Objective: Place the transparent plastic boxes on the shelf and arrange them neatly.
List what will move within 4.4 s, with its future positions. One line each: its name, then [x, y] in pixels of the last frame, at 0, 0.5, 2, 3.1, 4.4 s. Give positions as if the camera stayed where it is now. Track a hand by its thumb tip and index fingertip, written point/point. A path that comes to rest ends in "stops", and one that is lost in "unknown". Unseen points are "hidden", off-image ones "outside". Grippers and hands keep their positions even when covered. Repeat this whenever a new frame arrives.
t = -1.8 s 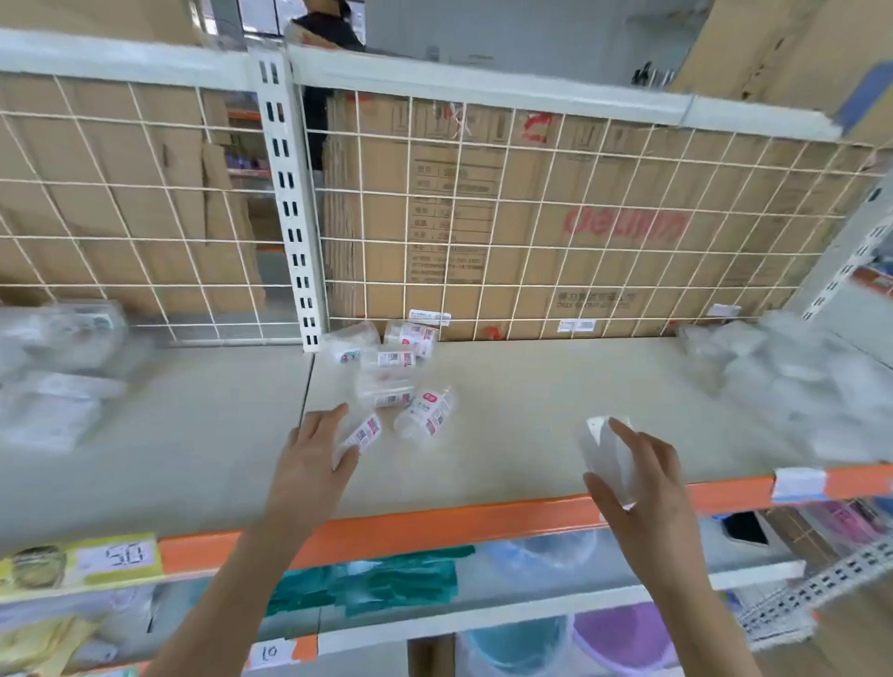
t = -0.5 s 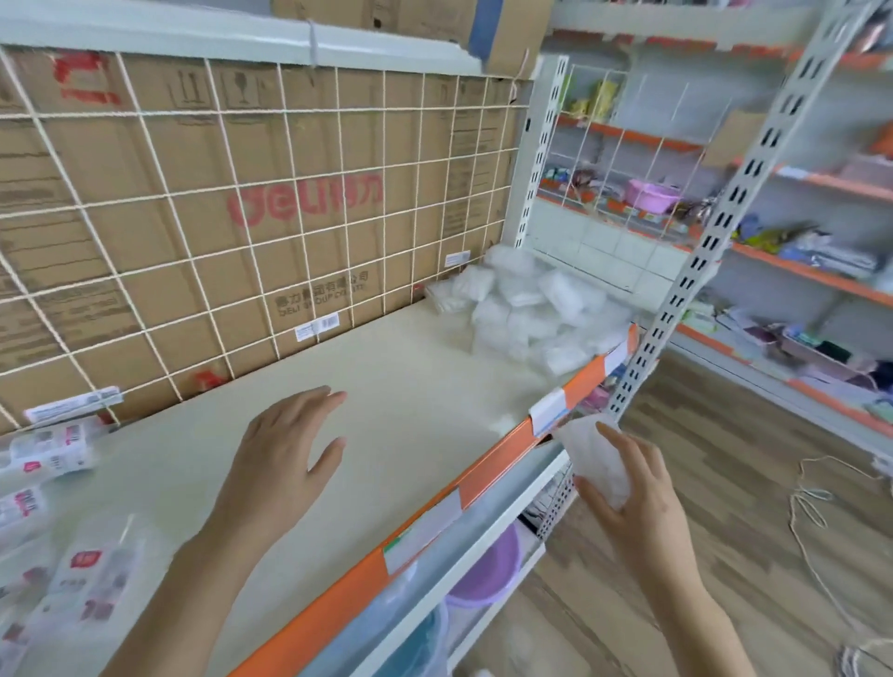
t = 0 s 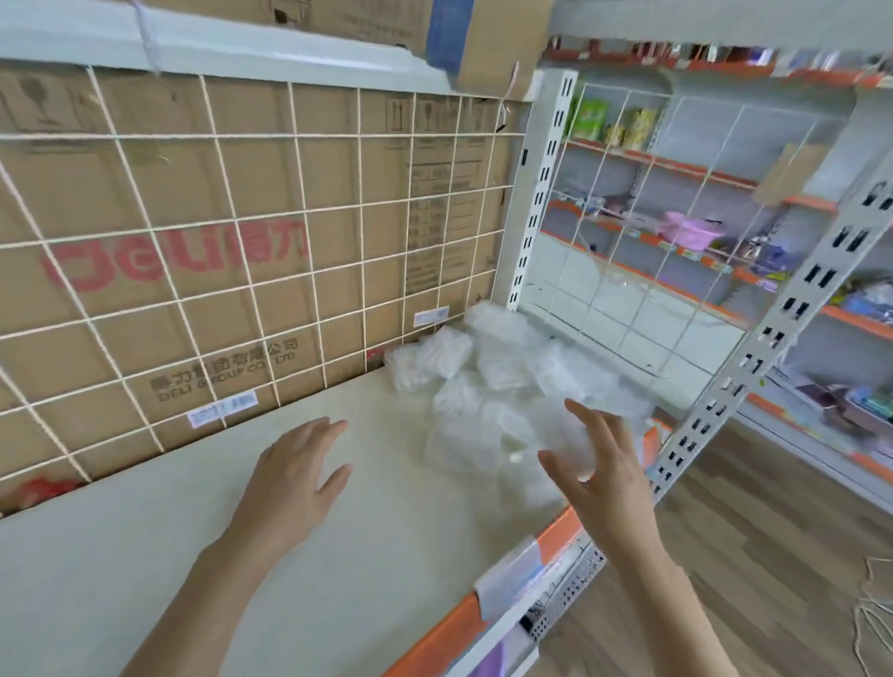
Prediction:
transparent plastic box: [569, 436] [497, 326] hidden hidden hidden
left hand: [347, 460]/[344, 418] [374, 436]/[359, 418] outside unknown
right hand: [540, 451]/[562, 399] [474, 377]/[475, 343] outside/[356, 605] outside unknown

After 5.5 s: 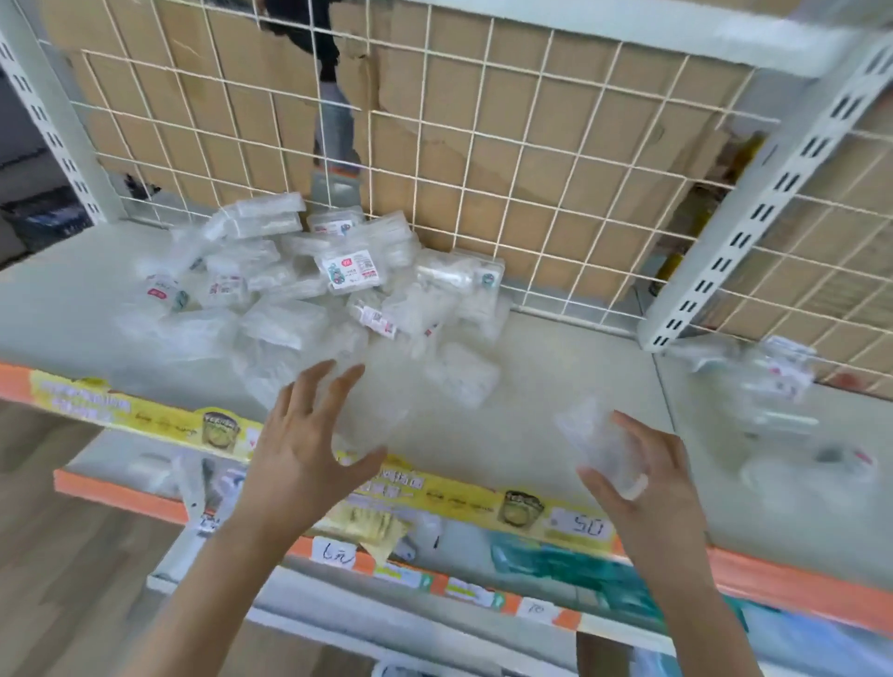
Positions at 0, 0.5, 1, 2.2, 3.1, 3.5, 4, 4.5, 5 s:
transparent plastic box: [366, 408] [491, 491] [850, 616] outside outside outside outside outside hidden
transparent plastic box: [600, 441] outside outside outside outside outside hidden hidden hidden
left hand: [386, 449]/[362, 368] [502, 550]/[495, 438] outside/[847, 548] outside outside outside outside outside outside
right hand: [584, 474]/[608, 417] outside/[876, 648] outside outside outside outside outside outside outside

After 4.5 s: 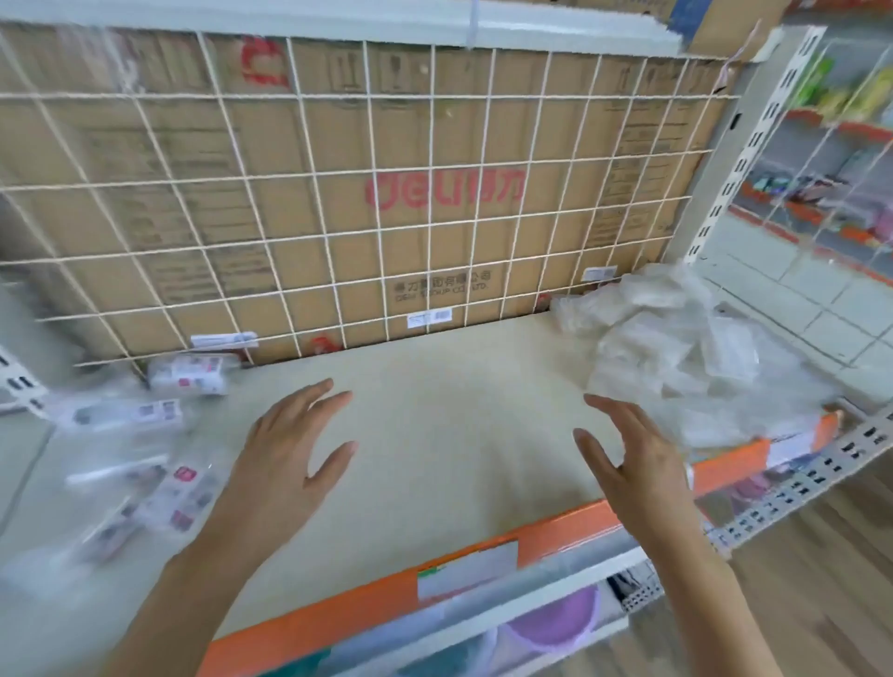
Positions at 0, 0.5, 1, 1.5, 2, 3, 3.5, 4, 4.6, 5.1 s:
transparent plastic box: outside outside outside outside outside outside hidden outside outside [391, 494]
transparent plastic box: outside outside outside outside outside outside outside outside outside [703, 581]
left hand: [358, 435]/[351, 399] [56, 621]/[40, 563] outside unknown
right hand: [573, 428]/[581, 400] [385, 438]/[373, 401] [178, 560]/[135, 530] outside outside outside outside outside outside [663, 599]/[707, 528]

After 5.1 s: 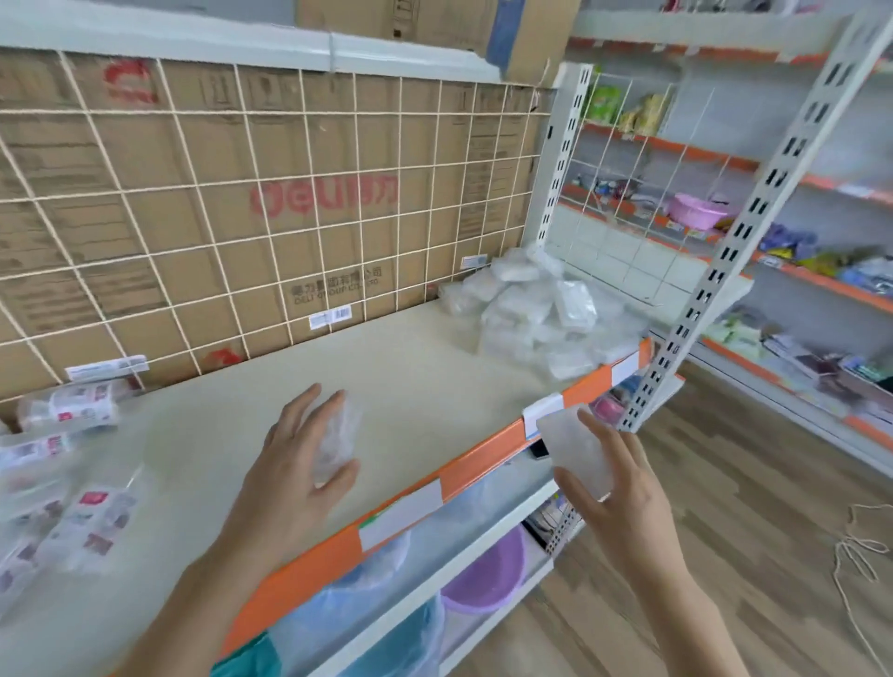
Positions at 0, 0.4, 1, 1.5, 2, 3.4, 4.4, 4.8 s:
transparent plastic box: [335, 438] [397, 373] [465, 326] [470, 312] [465, 320] stops
transparent plastic box: [576, 449] [545, 386] [566, 339] [558, 316] [558, 316] hidden hidden hidden
left hand: [358, 457]/[343, 389] [414, 385]/[409, 338] [494, 324]/[470, 306] [491, 302]/[474, 290] [412, 346]/[401, 327] unknown
right hand: [554, 470]/[573, 412] [522, 399]/[543, 361] [558, 358]/[556, 322] [552, 331]/[555, 304] [562, 361]/[562, 343] outside outside outside

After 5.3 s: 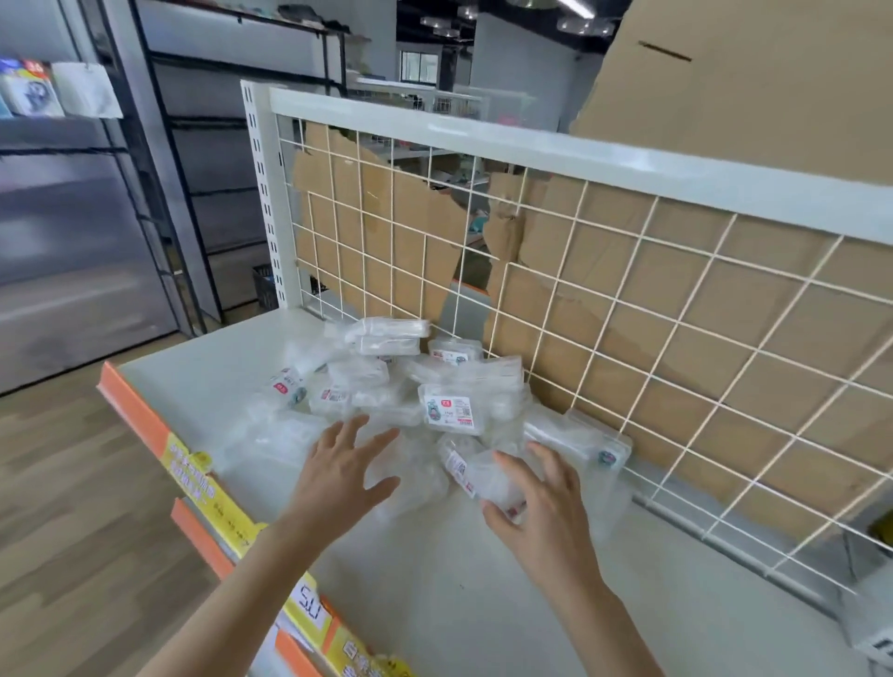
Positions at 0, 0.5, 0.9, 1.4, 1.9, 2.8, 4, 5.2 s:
transparent plastic box: [384, 449] [379, 489] [315, 645] outside hidden hidden hidden hidden
transparent plastic box: [502, 477] [591, 561] outside hidden hidden hidden hidden hidden
left hand: [400, 476]/[393, 429] [390, 531]/[392, 473] outside/[348, 590] outside unknown
right hand: [484, 507]/[492, 460] [572, 589]/[599, 535] outside unknown

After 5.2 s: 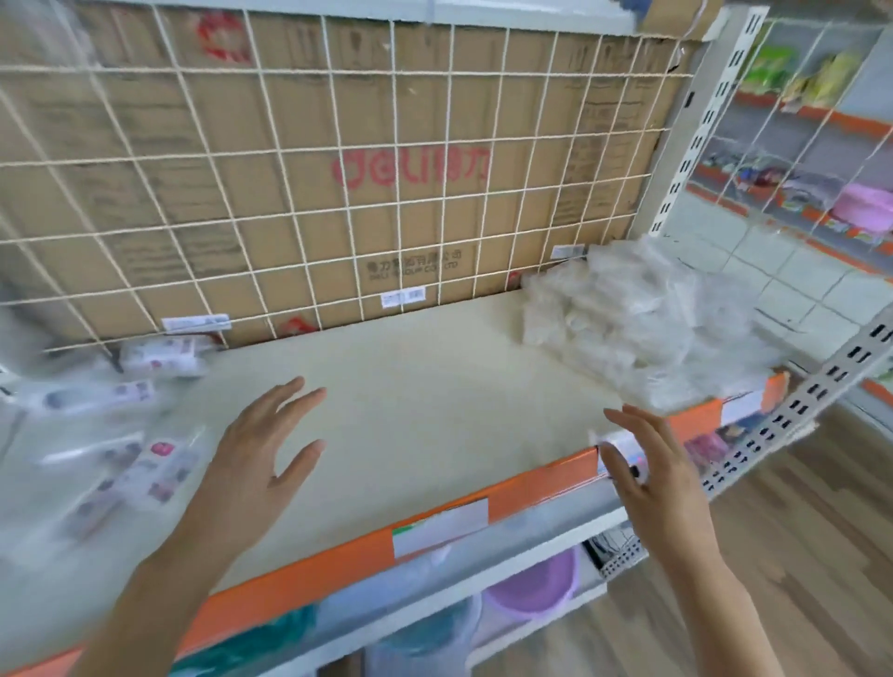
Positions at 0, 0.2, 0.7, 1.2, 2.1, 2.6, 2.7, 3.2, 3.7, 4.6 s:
clear round container with label: outside outside outside outside outside outside outside outside outside [110, 566]
left hand: [321, 439]/[327, 391] [205, 485]/[209, 435] outside unknown
right hand: [604, 447]/[602, 413] [523, 426]/[517, 396] [317, 499]/[296, 464] outside outside outside outside outside outside [63, 618]/[93, 528]

